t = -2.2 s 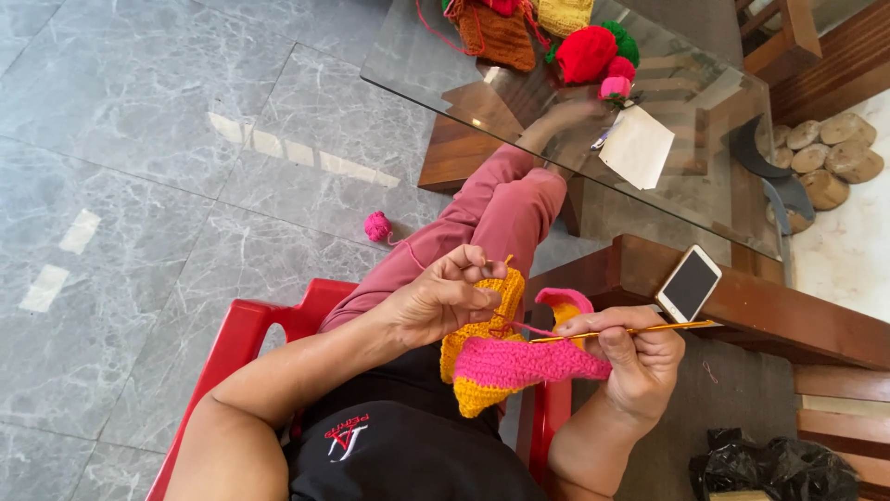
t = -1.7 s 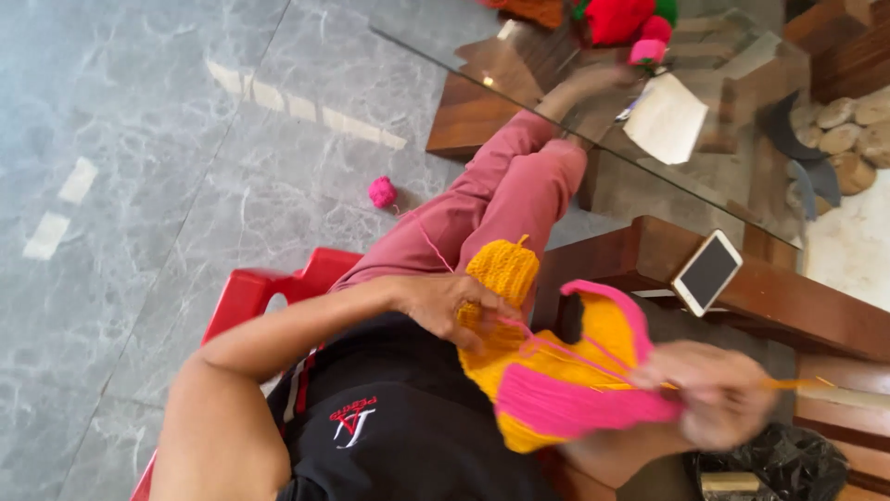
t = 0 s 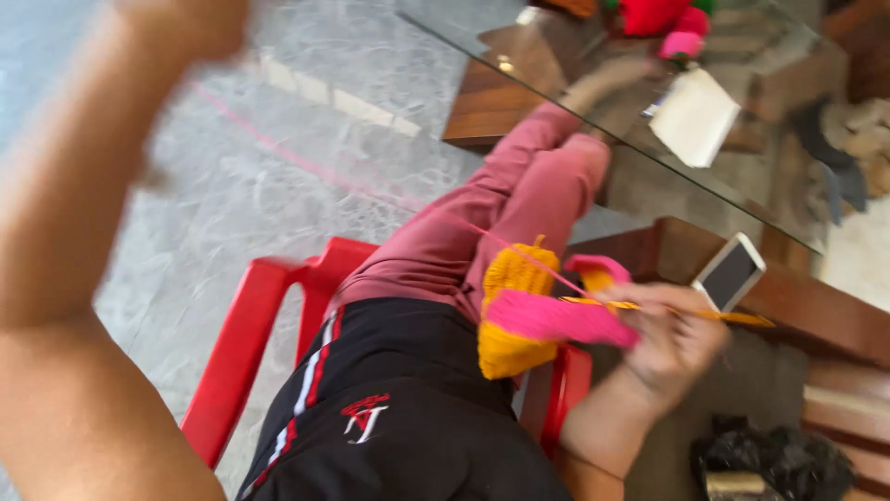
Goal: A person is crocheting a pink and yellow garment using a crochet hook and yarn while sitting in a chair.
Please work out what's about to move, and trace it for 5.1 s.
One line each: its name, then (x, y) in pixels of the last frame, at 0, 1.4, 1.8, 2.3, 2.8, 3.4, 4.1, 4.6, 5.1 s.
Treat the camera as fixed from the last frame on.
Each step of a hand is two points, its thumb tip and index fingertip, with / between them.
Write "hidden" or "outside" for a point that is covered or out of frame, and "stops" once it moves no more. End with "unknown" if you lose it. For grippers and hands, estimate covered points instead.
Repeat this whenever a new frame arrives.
pink and yellow crocheted garment: (535, 315) (544, 330) (547, 331) (521, 321) (501, 326) (507, 323) (511, 324) (507, 315) (498, 323)
gold crochet hook: (667, 310) (635, 311) (655, 317) (571, 334) (589, 299) (602, 305) (587, 349) (541, 348) (584, 369)
left hand: (342, 69)/(362, 23) (542, 284)/(562, 197) (517, 256)/(503, 283) (544, 292)/(532, 209) (543, 325)/(553, 211) (517, 305)/(556, 230) (521, 303)/(544, 274) (531, 314)/(542, 220) (524, 306)/(552, 244)
right hand: (646, 305)/(627, 293) (618, 305)/(597, 299) (645, 313)/(619, 305) (553, 297)/(548, 287) (597, 304)/(581, 286) (616, 304)/(595, 290) (564, 332)/(552, 304) (524, 321)/(526, 317) (579, 383)/(580, 340)

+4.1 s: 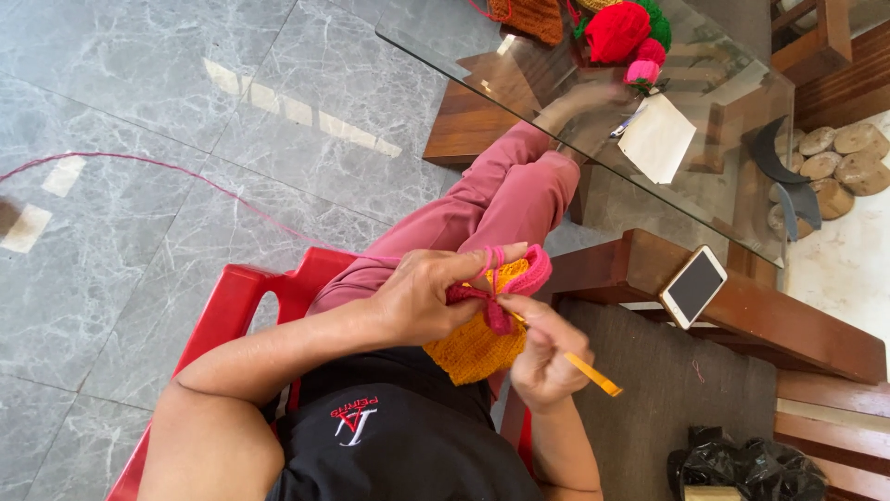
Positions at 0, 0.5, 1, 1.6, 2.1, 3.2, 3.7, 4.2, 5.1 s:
gold crochet hook: (556, 348) (513, 350) (554, 367) (580, 311) (541, 350) (577, 349) (518, 347) (540, 362) (562, 371)
left hand: (491, 306)/(512, 276) (502, 316)/(510, 224) (495, 308)/(519, 246) (482, 281)/(505, 243) (505, 321)/(468, 185) (492, 315)/(501, 205) (503, 316)/(484, 212) (495, 302)/(493, 205) (482, 306)/(509, 243)
right hand: (533, 332)/(522, 305) (496, 324)/(497, 320) (549, 381)/(550, 340) (589, 313)/(566, 305) (529, 355)/(524, 334) (584, 354)/(570, 339) (509, 327)/(512, 319) (539, 371)/(535, 347) (554, 371)/(548, 357)

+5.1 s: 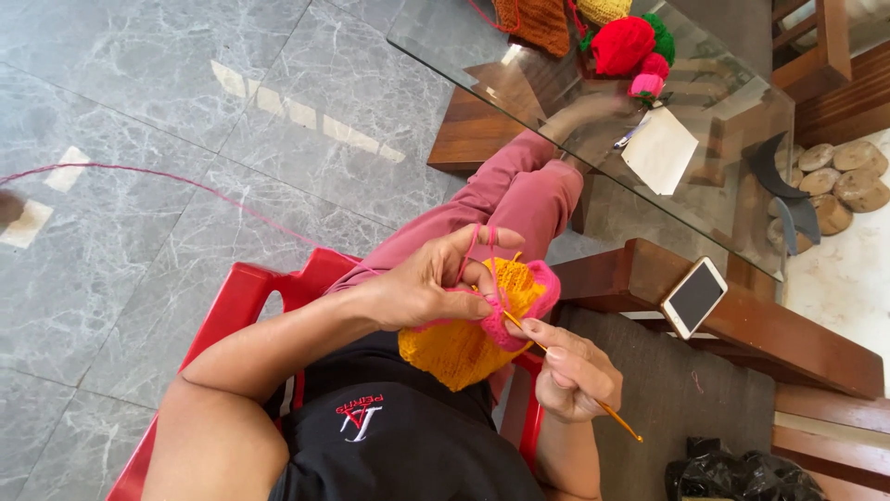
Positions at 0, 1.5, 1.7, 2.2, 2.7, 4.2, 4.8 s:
gold crochet hook: (570, 373) (554, 389) (575, 374) (567, 329) (551, 350) (569, 350) (527, 366)
left hand: (492, 307)/(520, 246) (482, 316)/(520, 263) (487, 309)/(517, 262) (513, 336)/(531, 240) (518, 317)/(519, 228) (488, 297)/(527, 277) (516, 325)/(520, 241)
right hand: (562, 373)/(556, 359) (543, 379)/(542, 372) (572, 381)/(565, 358) (571, 327)/(554, 317) (529, 324)/(525, 315) (553, 338)/(552, 326) (512, 348)/(520, 333)

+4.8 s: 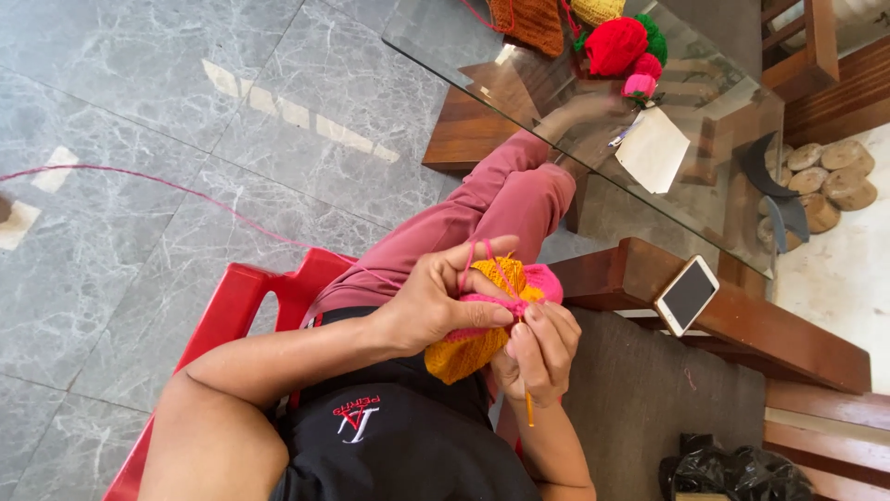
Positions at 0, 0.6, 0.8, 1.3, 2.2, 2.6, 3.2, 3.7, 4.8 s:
gold crochet hook: (524, 365) (578, 350) (574, 321) (562, 300) (565, 333) (560, 342) (562, 333) (524, 355) (571, 360)
left hand: (513, 324)/(516, 241) (491, 296)/(507, 265) (496, 300)/(508, 267) (509, 289)/(520, 269) (481, 244)/(479, 273) (498, 259)/(516, 224) (481, 286)/(521, 229) (514, 317)/(488, 204) (497, 300)/(509, 220)
right hand: (509, 347)/(516, 332) (591, 356)/(572, 342) (594, 328)/(570, 317) (573, 297)/(554, 297) (555, 327)/(547, 313) (552, 344)/(533, 332) (573, 335)/(553, 325) (510, 333)/(515, 331) (568, 363)/(563, 337)

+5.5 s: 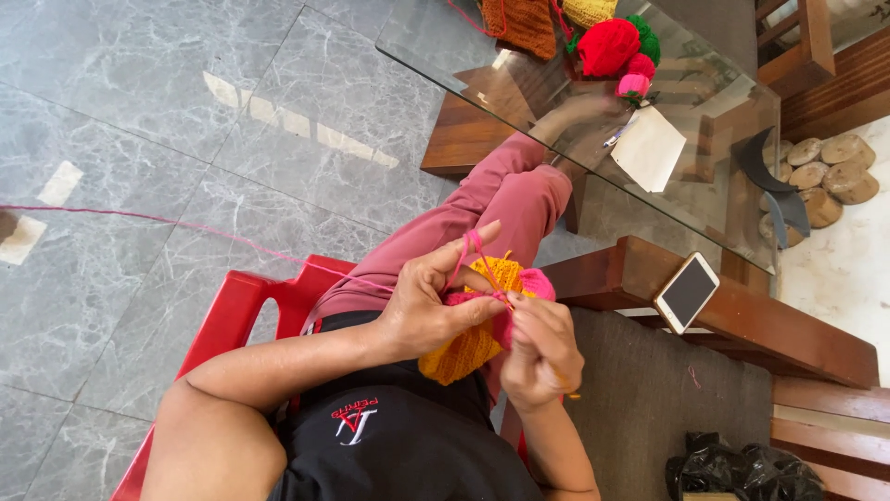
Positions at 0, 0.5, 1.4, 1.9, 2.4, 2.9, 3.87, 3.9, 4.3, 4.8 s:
gold crochet hook: (542, 348) (535, 358) (574, 343) (571, 330) (561, 355) (562, 327) (554, 332) (554, 333) (522, 350) (552, 366)
left hand: (508, 306)/(503, 226) (489, 298)/(490, 222) (486, 297)/(501, 262) (495, 306)/(506, 241) (490, 306)/(505, 244) (493, 311)/(507, 256) (501, 332)/(502, 211) (508, 346)/(498, 208) (509, 333)/(497, 221) (485, 294)/(493, 223)
right hand: (515, 332)/(514, 318) (520, 362)/(515, 337) (579, 345)/(570, 329) (585, 337)/(569, 322) (561, 371)/(556, 350) (578, 336)/(560, 324) (571, 338)/(556, 325) (567, 339)/(555, 326) (503, 343)/(506, 336) (545, 367)/(547, 349)

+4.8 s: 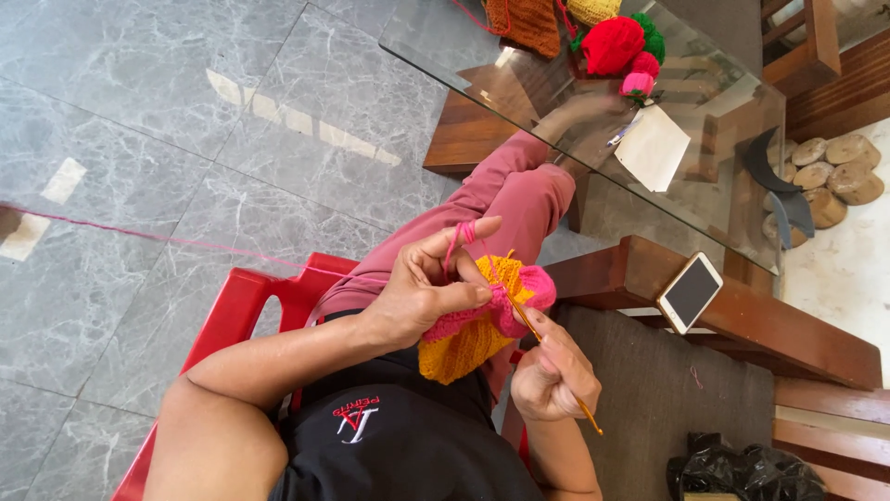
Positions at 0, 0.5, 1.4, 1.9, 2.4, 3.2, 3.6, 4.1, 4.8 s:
gold crochet hook: (556, 365) (566, 365) (576, 318) (578, 327) (556, 351) (562, 329) (518, 367) (559, 368) (572, 325)
left hand: (489, 292)/(498, 222) (501, 304)/(513, 238) (500, 307)/(507, 288) (474, 275)/(458, 292) (506, 330)/(523, 243) (486, 301)/(519, 255) (508, 314)/(516, 243) (494, 299)/(508, 267) (496, 293)/(495, 267)
right hand: (549, 366)/(551, 348) (565, 370)/(562, 355) (594, 320)/(569, 314) (599, 334)/(571, 326) (552, 349)/(539, 333) (580, 338)/(566, 323) (497, 344)/(504, 332) (559, 377)/(532, 324) (593, 331)/(573, 322)

